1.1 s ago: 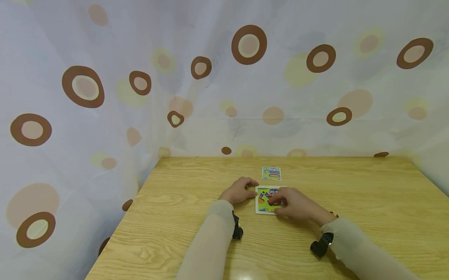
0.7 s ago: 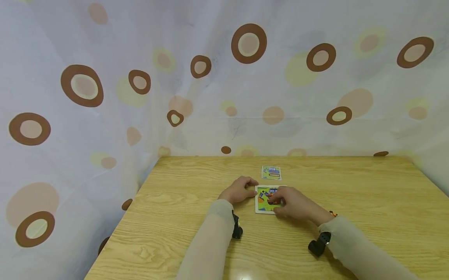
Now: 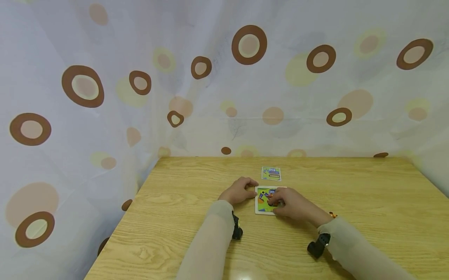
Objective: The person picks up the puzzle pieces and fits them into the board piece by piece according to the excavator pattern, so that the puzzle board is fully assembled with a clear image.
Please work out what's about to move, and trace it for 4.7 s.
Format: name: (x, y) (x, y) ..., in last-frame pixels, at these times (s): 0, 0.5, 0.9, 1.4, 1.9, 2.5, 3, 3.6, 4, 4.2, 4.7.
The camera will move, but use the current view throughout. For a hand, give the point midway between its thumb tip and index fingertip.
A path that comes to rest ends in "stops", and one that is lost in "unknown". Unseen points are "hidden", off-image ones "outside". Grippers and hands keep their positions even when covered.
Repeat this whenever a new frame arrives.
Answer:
right hand: (274, 205) (274, 205) (274, 205) (274, 205) (276, 203) (292, 201) (311, 203) (326, 211) (329, 215) (330, 216) (324, 212)

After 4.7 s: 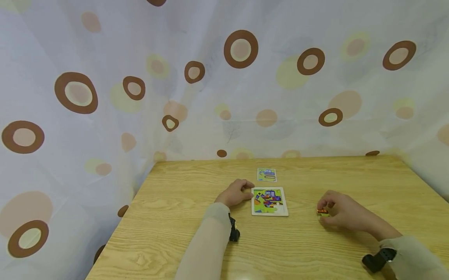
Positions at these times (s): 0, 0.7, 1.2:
red and orange patterned puzzle piece: (323, 212) (298, 208) (283, 206)
right hand: (319, 211) (296, 207) (282, 206)

